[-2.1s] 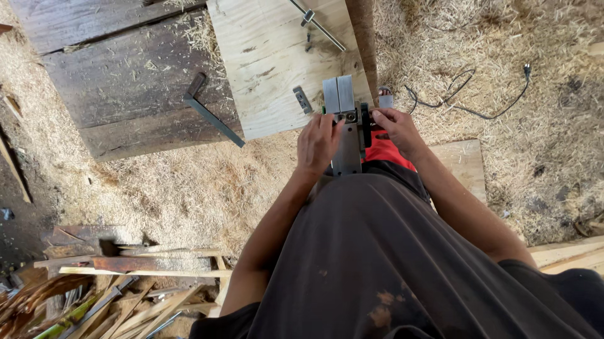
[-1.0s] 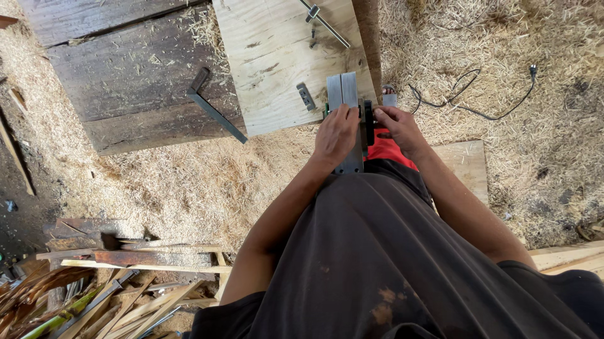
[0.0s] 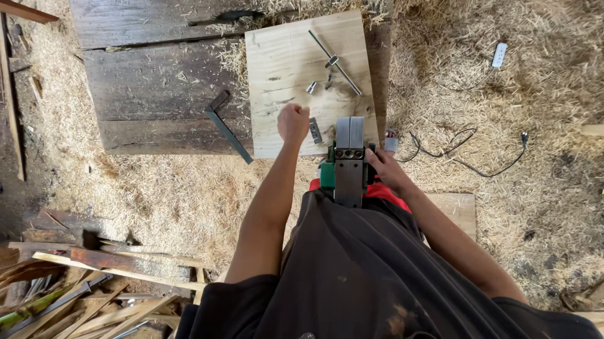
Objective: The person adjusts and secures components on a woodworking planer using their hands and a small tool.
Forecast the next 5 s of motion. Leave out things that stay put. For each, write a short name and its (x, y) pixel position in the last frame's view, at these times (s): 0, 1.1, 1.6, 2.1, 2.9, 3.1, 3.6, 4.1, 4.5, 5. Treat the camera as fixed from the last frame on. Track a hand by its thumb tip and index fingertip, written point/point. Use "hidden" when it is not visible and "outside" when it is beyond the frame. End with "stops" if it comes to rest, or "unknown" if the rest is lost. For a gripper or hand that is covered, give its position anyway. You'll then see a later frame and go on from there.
green electric hand planer: (349, 163) (194, 150) (135, 124) (111, 88) (112, 71) (120, 74) (132, 63) (133, 55) (139, 55) (141, 55)
metal try square with dark handle: (224, 129) (172, 115) (144, 98) (159, 78) (154, 68) (157, 77) (213, 71) stops
left hand: (313, 102)/(304, 103) (120, 162)/(128, 164) (40, 117)/(41, 125) (96, 90)/(91, 93) (78, 73)/(77, 77) (88, 74)/(107, 81) (140, 86)/(145, 79) (150, 79)/(153, 72) (152, 78)/(155, 70) (147, 76)/(152, 68)
right hand: (360, 144)/(354, 149) (182, 131)/(200, 104) (110, 104)/(132, 83) (87, 67)/(108, 46) (103, 48)/(93, 25) (112, 53)/(98, 30) (131, 47)/(112, 22) (135, 42)/(118, 15) (140, 40)/(123, 14) (143, 42)/(126, 15)

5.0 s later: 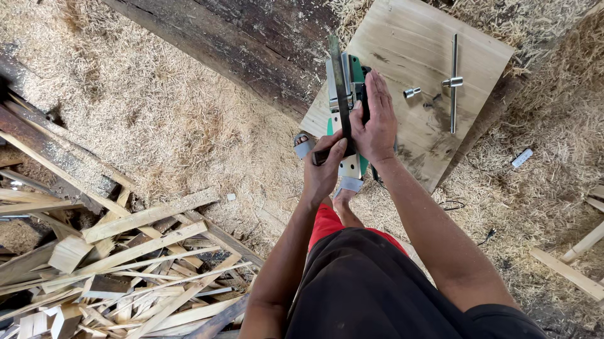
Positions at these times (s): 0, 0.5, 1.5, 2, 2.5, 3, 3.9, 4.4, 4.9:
green electric hand planer: (348, 115) (353, 111) (358, 110) (359, 109) (353, 107) (343, 115) (328, 98) (329, 86) (339, 98)
metal try square with dark handle: (341, 105) (340, 103) (338, 101) (338, 101) (339, 100) (329, 99) (331, 95) (331, 94) (286, 54)
right hand: (361, 104)/(372, 71) (343, 113)/(375, 75) (347, 109)/(374, 75) (348, 108)/(375, 76) (342, 105)/(367, 73) (350, 95)/(366, 70) (343, 79)/(347, 60) (344, 68)/(348, 49) (341, 75)/(367, 53)

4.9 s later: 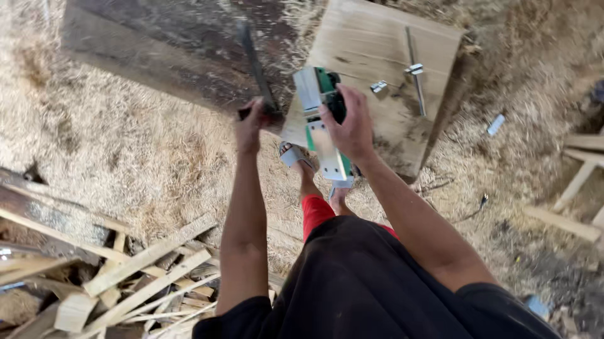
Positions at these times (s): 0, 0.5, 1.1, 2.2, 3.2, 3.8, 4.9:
green electric hand planer: (322, 124) (425, 174) (491, 165) (502, 155) (504, 155) (505, 152) (477, 145)
metal try square with dark handle: (260, 80) (263, 63) stops
small chrome socket: (378, 87) (378, 87) (393, 149) (399, 130) (416, 134) (414, 132) (374, 93)
left hand: (260, 88)/(264, 89) (422, 92)/(417, 76) (475, 168)/(468, 155) (499, 146)/(490, 139) (508, 158)/(520, 144) (522, 150)/(512, 143) (463, 95)/(450, 89)
right hand: (320, 104)/(339, 81) (462, 159)/(453, 149) (536, 155)/(521, 150) (538, 139)/(528, 138) (533, 136)/(529, 135) (534, 135)/(528, 132) (505, 127)/(505, 125)

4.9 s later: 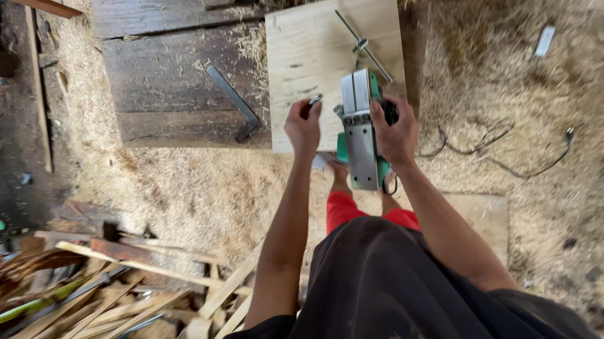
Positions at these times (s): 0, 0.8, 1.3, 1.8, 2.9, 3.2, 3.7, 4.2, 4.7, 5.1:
green electric hand planer: (361, 129) (267, 116) (249, 114) (242, 121) (239, 123) (239, 119) (236, 119) (237, 116) stops
metal try square with dark handle: (237, 100) (227, 89) (229, 111) (251, 119) (276, 108) (276, 106) (277, 106) (277, 106) (276, 98) (278, 96)
left hand: (319, 95)/(312, 93) (210, 115)/(202, 103) (205, 138)/(201, 134) (201, 162)/(204, 158) (241, 148)/(242, 139) (242, 145)/(244, 137) (242, 145)/(243, 136) (243, 142)/(245, 134) (239, 141)/(240, 132) (245, 140)/(246, 130)
right hand: (373, 106)/(386, 100) (260, 98)/(272, 83) (241, 96)/(251, 81) (246, 105)/(237, 88) (244, 109)/(230, 91) (244, 105)/(232, 87) (242, 104)/(229, 86) (242, 100)/(231, 83) (229, 114)/(233, 84) (233, 119)/(236, 86)

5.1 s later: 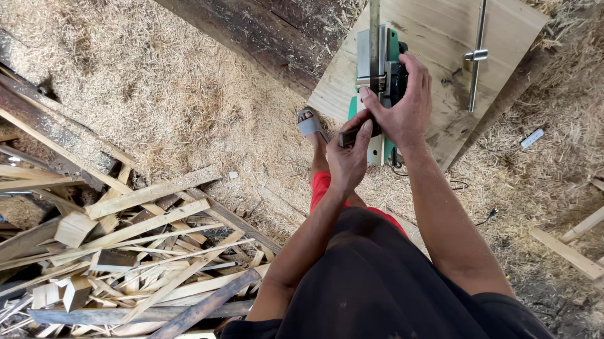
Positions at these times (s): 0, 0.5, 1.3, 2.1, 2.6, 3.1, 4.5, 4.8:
metal try square with dark handle: (374, 73) (377, 75) (346, 84) (350, 86) (355, 87) (378, 75) (352, 80) (352, 80)
left hand: (367, 127)/(367, 112) (368, 127)/(368, 113) (343, 126)/(344, 115) (345, 126)/(345, 115) (351, 126)/(350, 114) (375, 132)/(372, 116) (349, 122)/(349, 109) (350, 122)/(349, 110)
right hand: (365, 91)/(402, 57) (370, 89)/(402, 60) (388, 75)/(398, 59) (388, 75)/(398, 62) (392, 77)/(403, 62) (372, 92)/(409, 64) (386, 75)/(404, 58) (385, 75)/(404, 58)

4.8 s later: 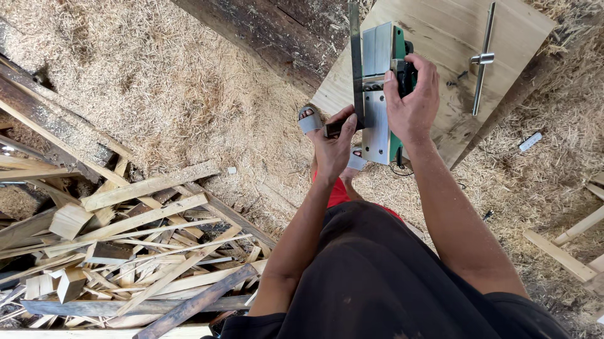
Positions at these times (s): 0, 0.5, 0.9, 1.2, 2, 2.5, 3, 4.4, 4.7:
green electric hand planer: (381, 93) (388, 86) (382, 98) (383, 98) (387, 93) (374, 102) (371, 97) (366, 95) (370, 90)
metal try square with dark handle: (357, 77) (365, 72) (364, 80) (380, 82) (385, 74) (377, 79) (376, 74) (349, 84) (351, 80)
left hand: (353, 119)/(352, 107) (361, 109)/(361, 98) (362, 128)/(362, 113) (377, 135)/(375, 120) (382, 128)/(381, 115) (374, 130)/(374, 117) (375, 125)/(374, 112) (348, 120)/(349, 109) (350, 119)/(352, 108)
right hand: (389, 74)/(408, 56) (395, 63)/(417, 44) (372, 86)/(408, 59) (370, 92)/(409, 63) (379, 83)/(412, 57) (393, 75)/(402, 56) (387, 66)/(397, 45) (381, 58)/(391, 39) (384, 54)/(395, 35)

